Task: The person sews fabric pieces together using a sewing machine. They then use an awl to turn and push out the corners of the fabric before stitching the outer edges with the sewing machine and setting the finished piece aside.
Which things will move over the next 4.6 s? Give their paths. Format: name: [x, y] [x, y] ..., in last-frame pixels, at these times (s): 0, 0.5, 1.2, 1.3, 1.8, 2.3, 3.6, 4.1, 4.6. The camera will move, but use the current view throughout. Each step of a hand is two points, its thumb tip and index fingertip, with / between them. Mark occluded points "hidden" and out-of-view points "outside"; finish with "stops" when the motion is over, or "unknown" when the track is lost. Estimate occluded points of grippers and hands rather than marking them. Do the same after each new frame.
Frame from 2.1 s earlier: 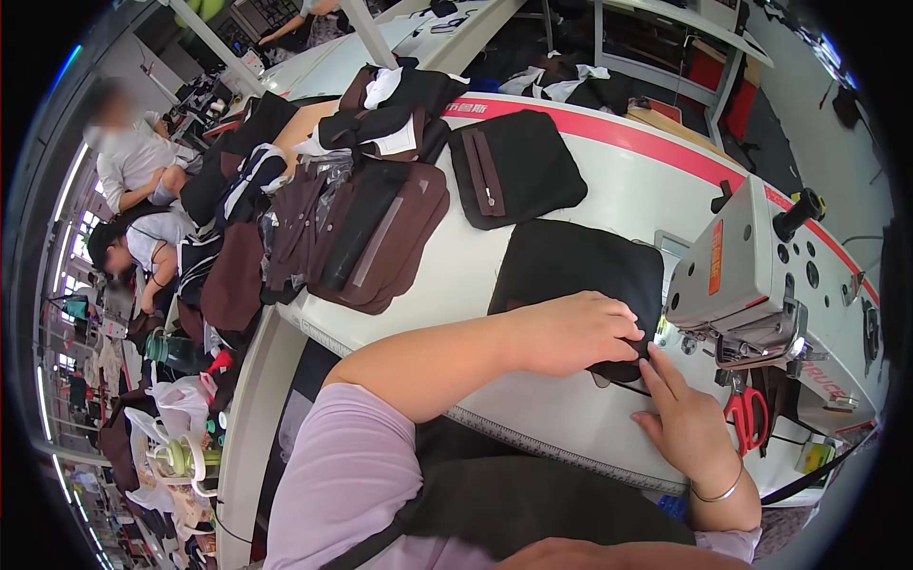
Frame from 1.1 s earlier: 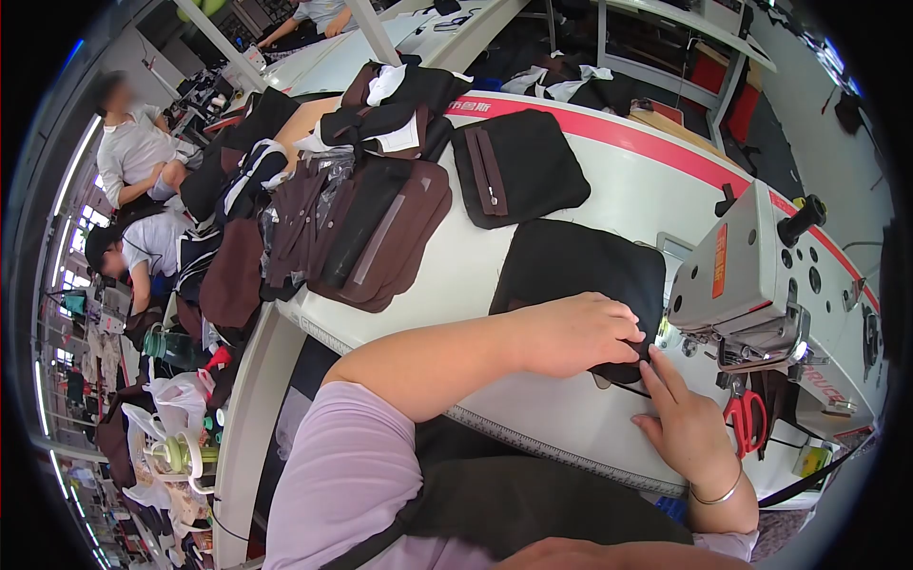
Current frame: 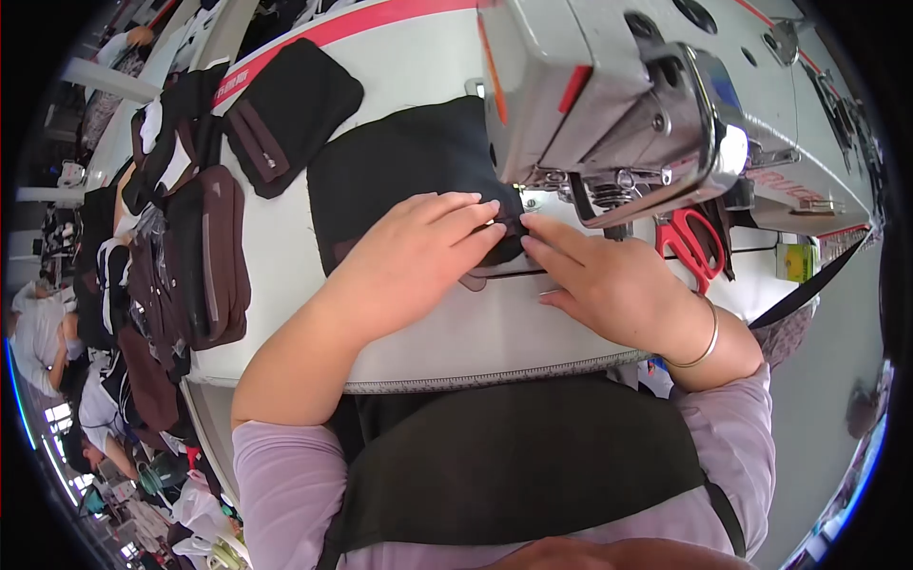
black fabric panel with brown zipper: [411, 182] [423, 179] [422, 179] [421, 178] [418, 181] [416, 164] stops
left hand: [460, 260]/[494, 228] [473, 257]/[503, 230] [470, 257]/[502, 230] [470, 257]/[501, 230] [464, 255]/[495, 231] [462, 235]/[491, 211] [467, 235]/[495, 210] [467, 227]/[495, 199] [469, 226]/[496, 195]
right hand: [561, 300]/[535, 247] [554, 299]/[536, 247] [555, 298]/[538, 257] [555, 298]/[536, 255] [554, 298]/[527, 243] [553, 291]/[529, 225] [540, 302]/[527, 227] stops

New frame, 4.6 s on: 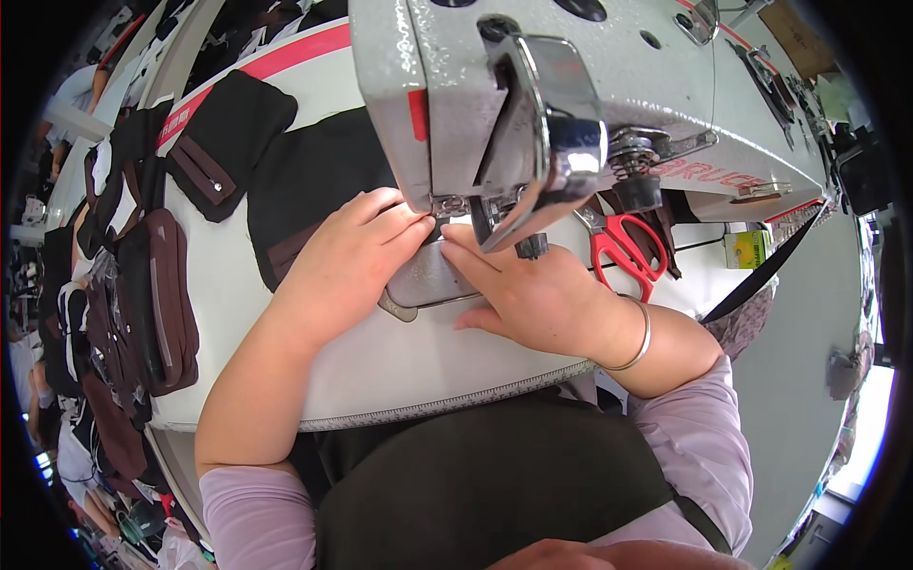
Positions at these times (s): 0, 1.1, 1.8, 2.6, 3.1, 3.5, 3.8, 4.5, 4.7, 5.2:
black fabric panel with brown zipper: [340, 194] [327, 243] [338, 258] [354, 284] [362, 294] [371, 295] [373, 294] [364, 298] [358, 305] [358, 315]
left hand: [396, 256]/[420, 222] [388, 260]/[419, 229] [384, 261]/[421, 225] [396, 271]/[427, 229] [418, 288]/[431, 235] [425, 293]/[436, 236] [427, 293]/[437, 235] [415, 296]/[418, 242] [410, 306]/[413, 254] [392, 307]/[397, 248]
right hand: [474, 325]/[456, 250] [474, 317]/[451, 247] [475, 316]/[458, 250] [481, 304]/[471, 257] [475, 315]/[455, 268] [475, 309]/[460, 266] [478, 308]/[464, 265] [482, 305]/[479, 274] [482, 305]/[481, 276] [479, 300]/[472, 258]

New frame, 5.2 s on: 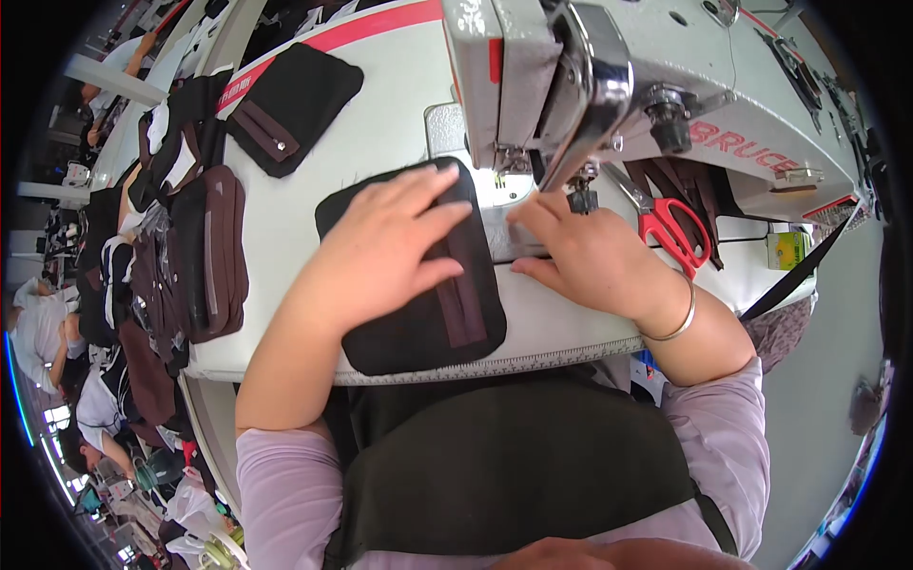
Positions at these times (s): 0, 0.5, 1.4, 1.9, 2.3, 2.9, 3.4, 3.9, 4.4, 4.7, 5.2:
black fabric panel with brown zipper: [414, 265] [367, 290] [353, 298] stops
left hand: [446, 265]/[455, 208] [403, 333]/[378, 271] [419, 350]/[389, 305] [628, 473]/[667, 435] [712, 529]/[725, 495] [713, 526]/[728, 510] [725, 469]/[731, 466] [700, 481]/[703, 482] [724, 438]/[734, 436] [715, 453]/[725, 452] [708, 484]/[723, 482]
right hand: [529, 266]/[525, 224] [559, 247]/[523, 231] unknown

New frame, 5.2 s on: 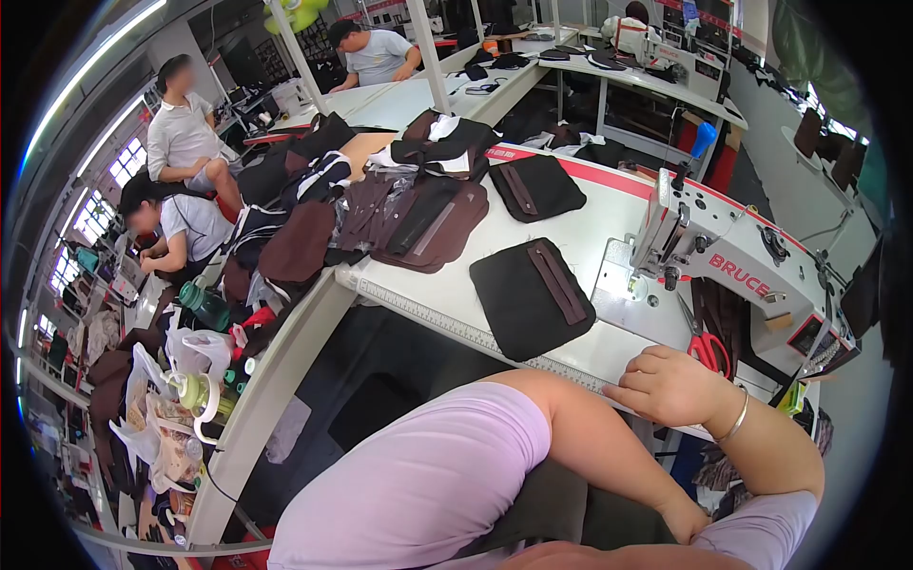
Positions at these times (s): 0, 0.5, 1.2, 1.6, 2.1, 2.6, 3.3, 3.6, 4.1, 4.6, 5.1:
black fabric panel with brown zipper: [532, 298] [532, 298] [532, 298] [532, 298] [532, 301] [542, 323] [546, 316] [570, 219] [525, 194] stops
left hand: [686, 557]/[699, 562] [649, 523]/[664, 524] [556, 516]/[572, 527] [523, 501]/[545, 496] [530, 371]/[552, 339] [548, 335]/[556, 303] [517, 295]/[511, 281] [545, 204]/[535, 197] [499, 190]/[498, 178] [528, 223]/[520, 194] [551, 267]/[548, 235]
right hand: [634, 402]/[613, 392] [641, 367]/[637, 356] [638, 386]/[633, 380] [639, 388]/[636, 379] [629, 394]/[621, 384] [587, 388]/[589, 357] [597, 327]/[593, 293] [593, 337]/[587, 306] [591, 353]/[583, 328] [592, 345]/[585, 326] [592, 328]/[586, 321]

